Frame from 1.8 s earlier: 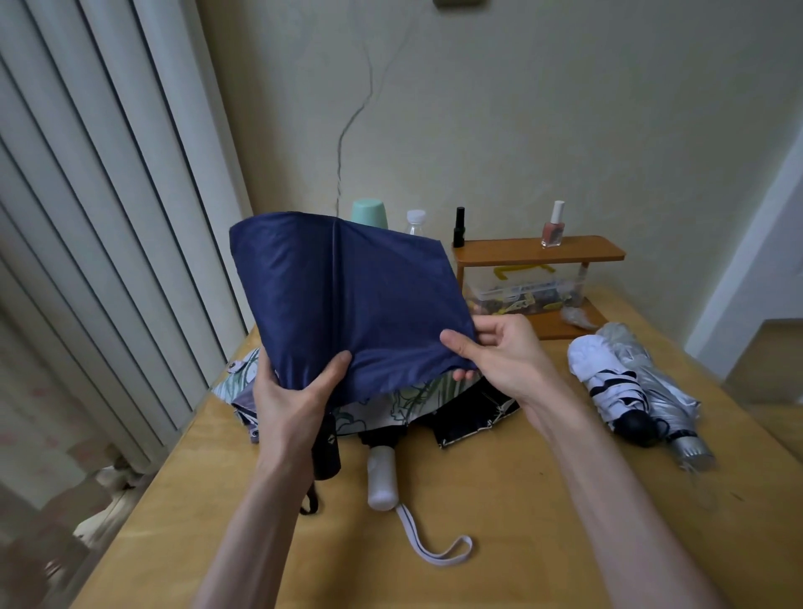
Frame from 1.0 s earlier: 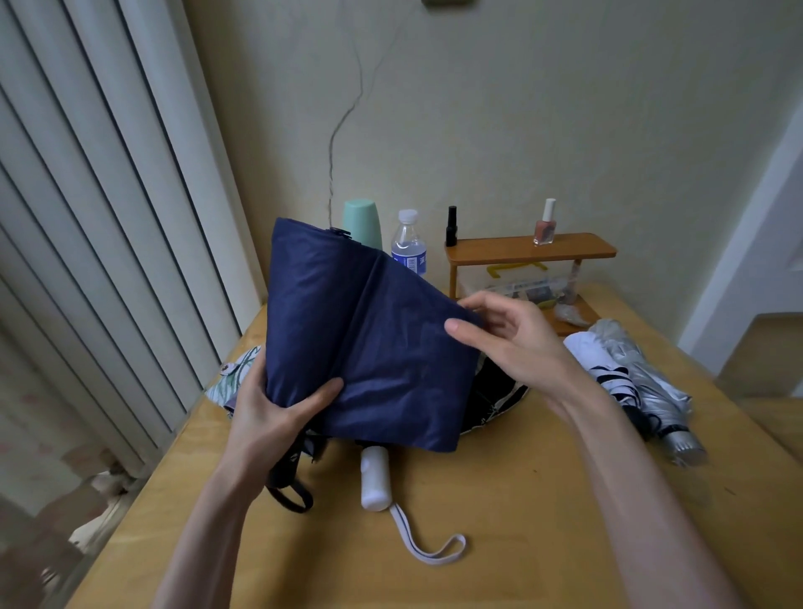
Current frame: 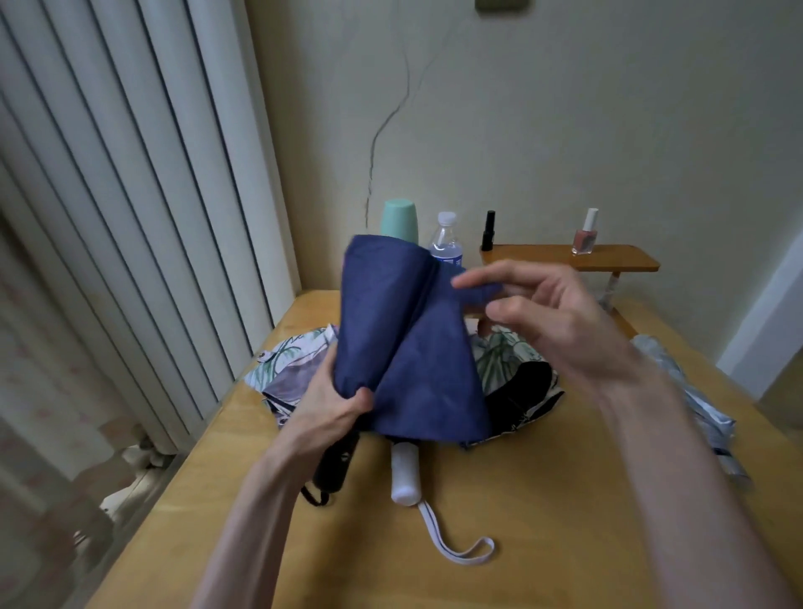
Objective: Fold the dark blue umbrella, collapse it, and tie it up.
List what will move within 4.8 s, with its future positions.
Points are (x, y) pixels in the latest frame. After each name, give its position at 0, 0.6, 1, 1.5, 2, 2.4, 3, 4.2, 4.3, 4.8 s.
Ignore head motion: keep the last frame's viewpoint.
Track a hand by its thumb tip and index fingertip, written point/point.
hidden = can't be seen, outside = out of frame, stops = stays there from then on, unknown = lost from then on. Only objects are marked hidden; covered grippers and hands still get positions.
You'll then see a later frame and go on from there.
dark blue umbrella: (395, 342) (391, 322) (402, 314) (416, 315) (393, 302) (415, 299) (413, 324) (337, 321) (348, 321) (363, 319)
left hand: (394, 389)/(366, 335) (424, 371)/(426, 374) (431, 376)/(416, 356) (422, 369)/(413, 383) (411, 366)/(404, 376) (397, 365)/(378, 321) (416, 366)/(377, 306) (358, 333)/(348, 335) (370, 341)/(355, 339) (370, 344)/(348, 342)
right hand: (470, 306)/(451, 286) (307, 232)/(320, 219) (375, 244)/(382, 220) (391, 222)/(417, 235) (395, 204)/(403, 217) (413, 200)/(438, 213) (382, 214)/(409, 230) (407, 359)/(418, 308) (410, 352)/(429, 313) (475, 334)/(489, 303)

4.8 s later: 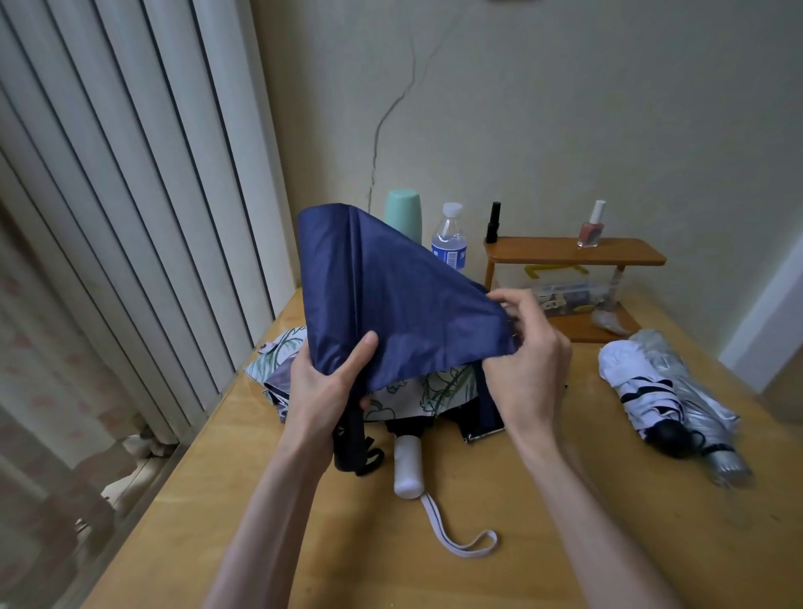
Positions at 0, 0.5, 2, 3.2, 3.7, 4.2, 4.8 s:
dark blue umbrella: (370, 311) (362, 324) (400, 363) (385, 333) (386, 336) (388, 331) (369, 305)
left hand: (377, 336)/(354, 334) (370, 354)/(339, 346) (383, 387)/(364, 362) (375, 369)/(353, 347) (375, 377)/(353, 353) (381, 368)/(357, 344) (378, 337)/(352, 328)
right hand: (483, 328)/(498, 296) (453, 369)/(444, 287) (502, 369)/(507, 369) (500, 296)/(492, 294) (486, 312)/(485, 288) (496, 311)/(505, 292) (489, 304)/(484, 321)

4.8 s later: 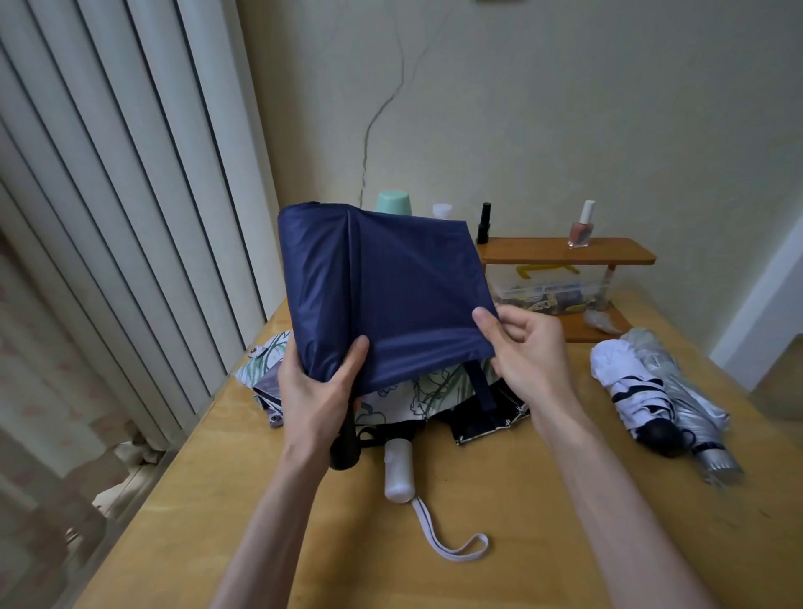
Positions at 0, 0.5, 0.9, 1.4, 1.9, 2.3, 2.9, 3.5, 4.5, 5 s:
dark blue umbrella: (358, 308) (403, 330) (409, 326) (394, 310) (422, 308) (415, 315) (376, 335) (370, 352) (363, 354) (353, 345)
left hand: (367, 340)/(341, 331) (392, 415)/(370, 329) (436, 348)/(410, 369) (351, 315)/(388, 343) (429, 327)/(370, 245) (404, 361)/(360, 270) (383, 341)/(352, 316) (370, 362)/(341, 330) (361, 365)/(332, 336) (355, 344)/(320, 324)
right hand: (478, 305)/(473, 322) (468, 253)/(473, 221) (333, 227)/(326, 213) (370, 215)/(386, 215) (393, 207)/(385, 196) (378, 226)/(367, 226) (451, 249)/(444, 247) (472, 281)/(468, 280) (470, 293)/(471, 289) (482, 311)/(490, 305)

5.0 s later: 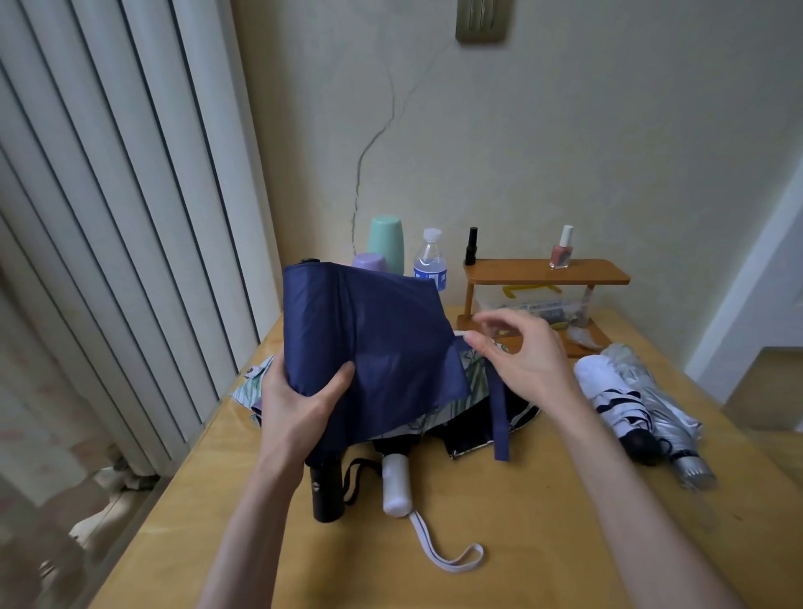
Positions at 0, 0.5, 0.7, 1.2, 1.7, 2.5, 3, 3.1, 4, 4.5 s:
dark blue umbrella: (351, 364) (344, 317) (355, 323) (362, 341) (358, 342) (354, 366) stops
left hand: (354, 363)/(320, 344) (353, 325)/(303, 320) (372, 334)/(333, 320) (378, 333)/(359, 321) (376, 333)/(326, 316) (357, 324)/(319, 319) (349, 324)/(324, 326) (350, 323)/(320, 327) (346, 328)/(327, 333) (343, 328)/(321, 328)
right hand: (472, 330)/(479, 325) (375, 440)/(386, 384) (401, 424)/(403, 380) (425, 408)/(410, 419) (418, 413)/(402, 406) (417, 410)/(407, 438) (415, 418)/(405, 407) (409, 430)/(411, 405) (418, 414)/(416, 412) (418, 413)/(409, 413)

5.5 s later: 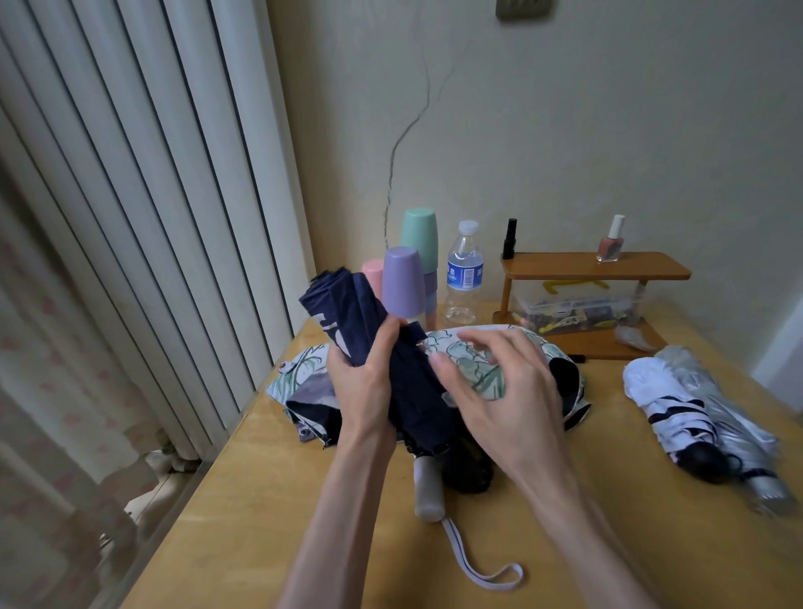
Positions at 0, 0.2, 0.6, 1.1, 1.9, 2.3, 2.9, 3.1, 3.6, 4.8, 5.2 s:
dark blue umbrella: (395, 370) (408, 367) (419, 381) (408, 378) (403, 371) (404, 372) (408, 371) (414, 377) (432, 372) (446, 368) (448, 371)
left hand: (399, 320)/(379, 326) (416, 329)/(398, 325) (438, 339)/(423, 347) (382, 306)/(394, 323) (362, 311)/(382, 347) (366, 314)/(385, 341) (365, 297)/(409, 317) (371, 296)/(422, 314) (429, 318)/(422, 312) (446, 345)/(442, 333) (439, 345)/(439, 336)
right hand: (446, 357)/(461, 342) (425, 338)/(426, 330) (486, 335)/(480, 345) (426, 350)/(424, 353) (430, 361)/(433, 357) (421, 361)/(423, 358) (418, 356)/(426, 344) (416, 362)/(409, 352) (435, 347)/(426, 346) (456, 344)/(445, 329) (449, 353)/(442, 326)

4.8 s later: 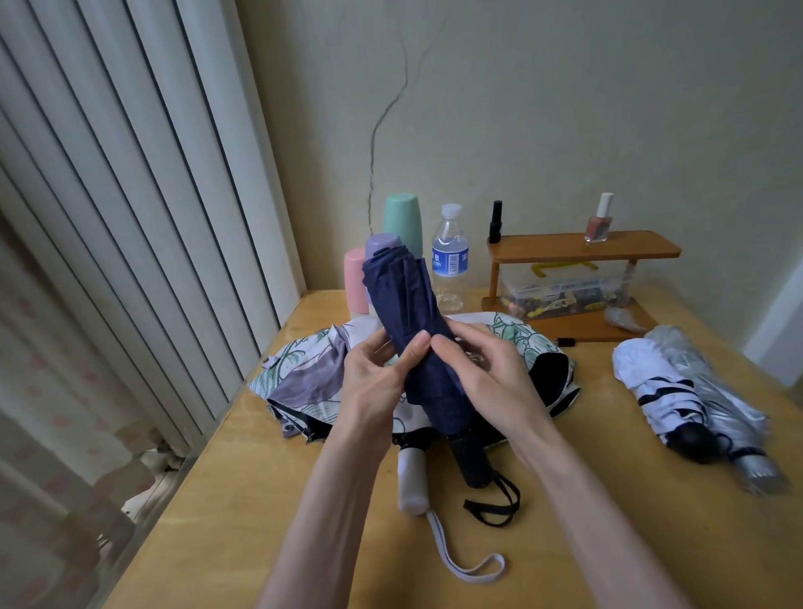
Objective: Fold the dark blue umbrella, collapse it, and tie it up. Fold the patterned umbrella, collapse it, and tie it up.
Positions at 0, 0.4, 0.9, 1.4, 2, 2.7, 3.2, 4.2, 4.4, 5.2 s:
dark blue umbrella: (424, 358) (427, 361) (531, 360) (596, 378) (619, 409) stops
leaf-patterned umbrella: (404, 404) (404, 404) (404, 404) (404, 404) (395, 392) (380, 383) (420, 372) (401, 371) (416, 374) (400, 386)
left hand: (427, 334)/(425, 322) (421, 334)/(422, 324) (469, 342)/(472, 330) (410, 377)/(405, 342) (413, 388)/(339, 359) (447, 402)/(403, 326) (429, 350)/(343, 301) (465, 394)/(413, 299) (435, 366)/(425, 368) (441, 375)/(432, 350)
right hand: (437, 332)/(426, 317) (430, 342)/(423, 314) (514, 335)/(525, 325) (584, 389)/(609, 356) (420, 356)/(469, 346) (413, 354)/(424, 347) (441, 360)/(451, 339) (415, 327)/(443, 294) (431, 336)/(446, 301) (413, 335)/(420, 309)

